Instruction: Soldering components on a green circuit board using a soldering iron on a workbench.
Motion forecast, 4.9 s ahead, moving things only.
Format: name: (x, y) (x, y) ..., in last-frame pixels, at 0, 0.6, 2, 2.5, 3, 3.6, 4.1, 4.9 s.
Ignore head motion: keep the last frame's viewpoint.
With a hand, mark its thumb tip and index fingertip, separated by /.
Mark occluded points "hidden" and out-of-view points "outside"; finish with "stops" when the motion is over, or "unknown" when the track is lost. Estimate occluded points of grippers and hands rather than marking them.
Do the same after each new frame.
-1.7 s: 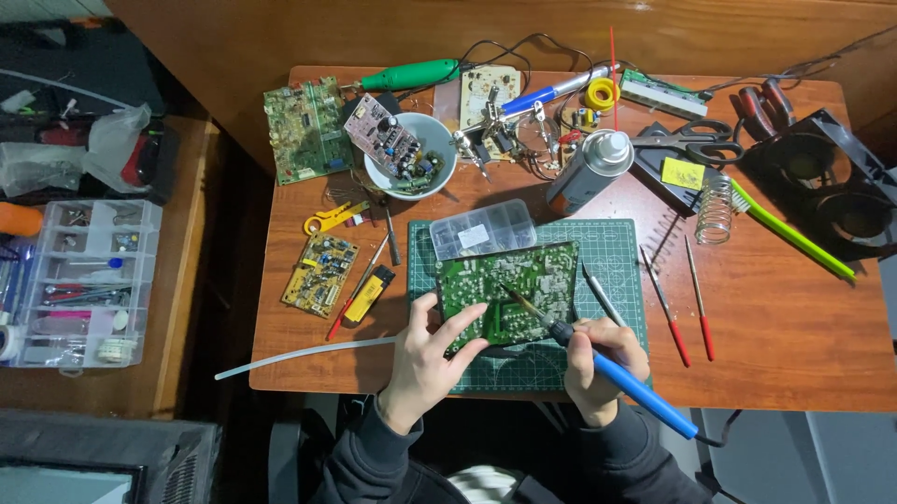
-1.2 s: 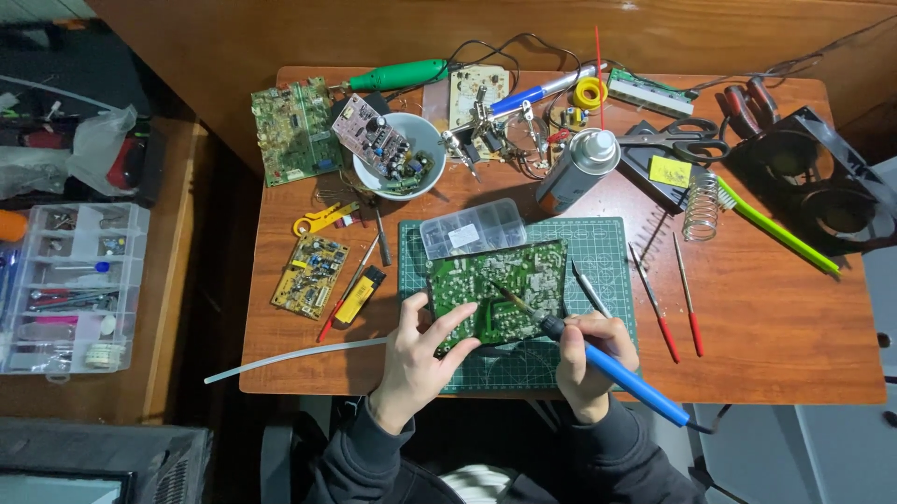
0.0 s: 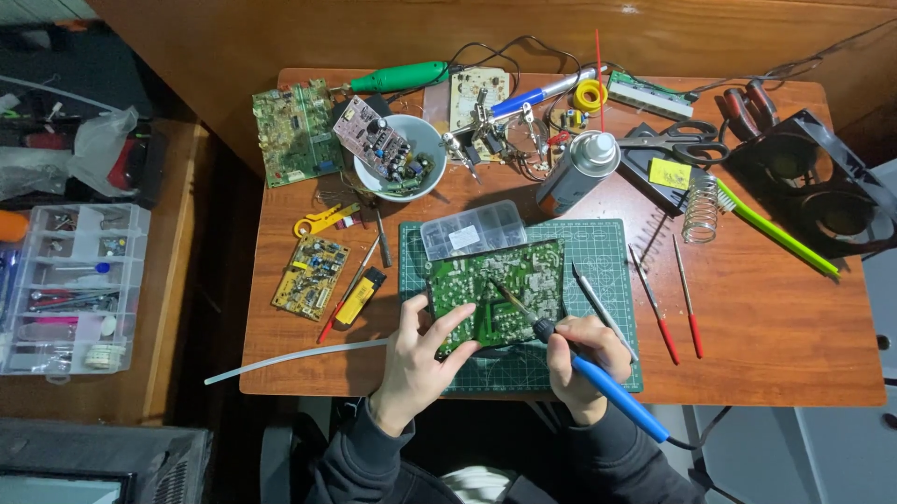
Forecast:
blue-handled soldering iron: (580, 364) (582, 367) (579, 362) (589, 353) (601, 357) (585, 368) (585, 371) (575, 368)
left hand: (472, 342)/(469, 308) (473, 342)/(469, 308) (474, 342)/(467, 305) (473, 339)/(468, 305) (478, 351)/(470, 306) (477, 353)/(457, 327) stops
right hand: (556, 336)/(563, 334) (559, 339)/(564, 340) (556, 335)/(561, 332) (566, 325)/(570, 329) (583, 343)/(582, 332) (560, 336)/(569, 348) (560, 341)/(566, 346) (549, 337)/(554, 345)

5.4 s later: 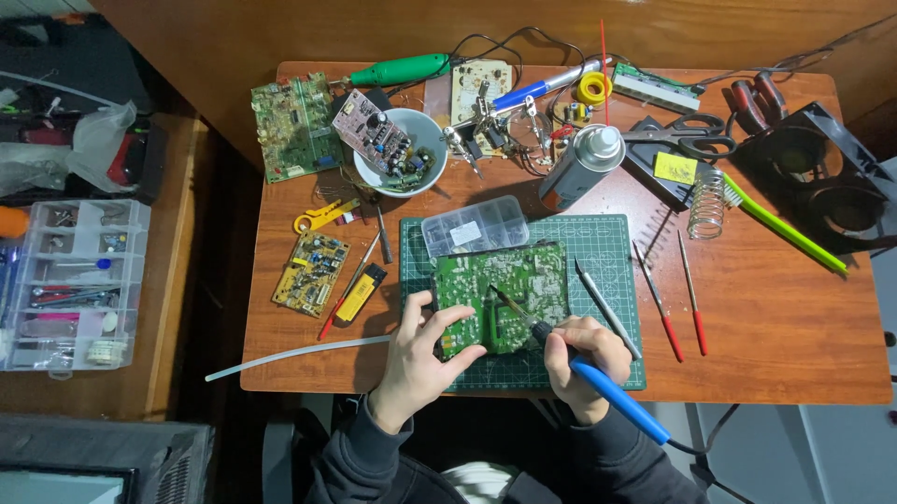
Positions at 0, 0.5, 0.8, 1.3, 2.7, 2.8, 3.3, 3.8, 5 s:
blue-handled soldering iron: (580, 365) (589, 362) (591, 362) (604, 354) (597, 360) (601, 360) (584, 362) (584, 360) (585, 373)
right hand: (553, 332)/(558, 344) (564, 335)/(568, 336) (565, 334)/(570, 339) (583, 337)/(582, 331) (567, 336)/(576, 338) (571, 336)/(578, 335) (548, 333)/(560, 338) (546, 327)/(557, 339) (550, 340)/(559, 346)

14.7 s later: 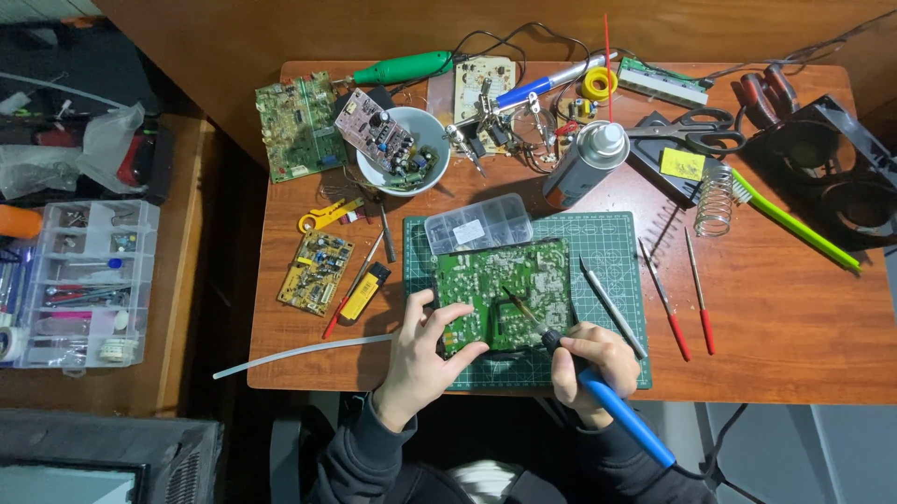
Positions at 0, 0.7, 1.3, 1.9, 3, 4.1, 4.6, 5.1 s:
left hand: (482, 347)/(467, 311) (481, 346)/(468, 311) (482, 346)/(466, 312) (481, 348)/(466, 311) (478, 349)/(464, 306) (479, 350)/(450, 273) stops

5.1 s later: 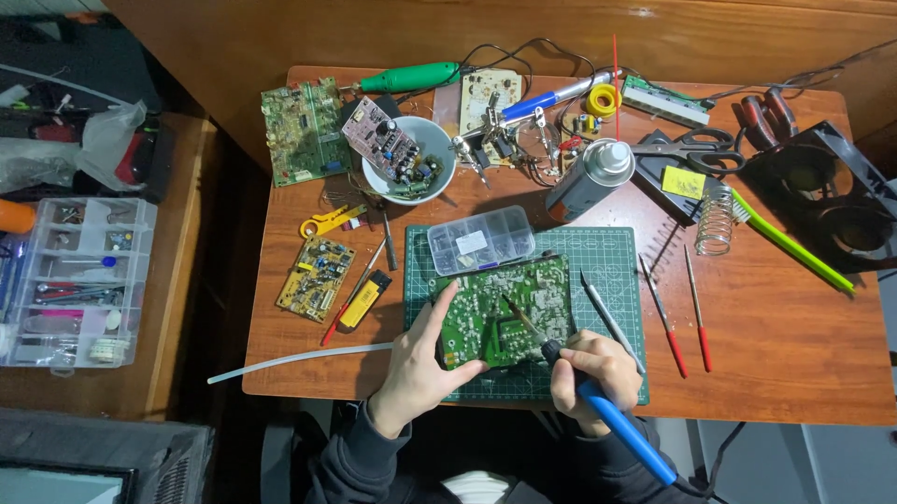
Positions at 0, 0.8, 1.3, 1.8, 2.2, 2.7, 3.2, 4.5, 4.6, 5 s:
right hand: (561, 357)/(563, 359) (552, 354)/(555, 359) (558, 355)/(562, 364) (556, 356)/(556, 361) (563, 358)/(564, 358) (562, 356)/(562, 360) (566, 355)/(567, 357) (576, 349)/(579, 357) stops

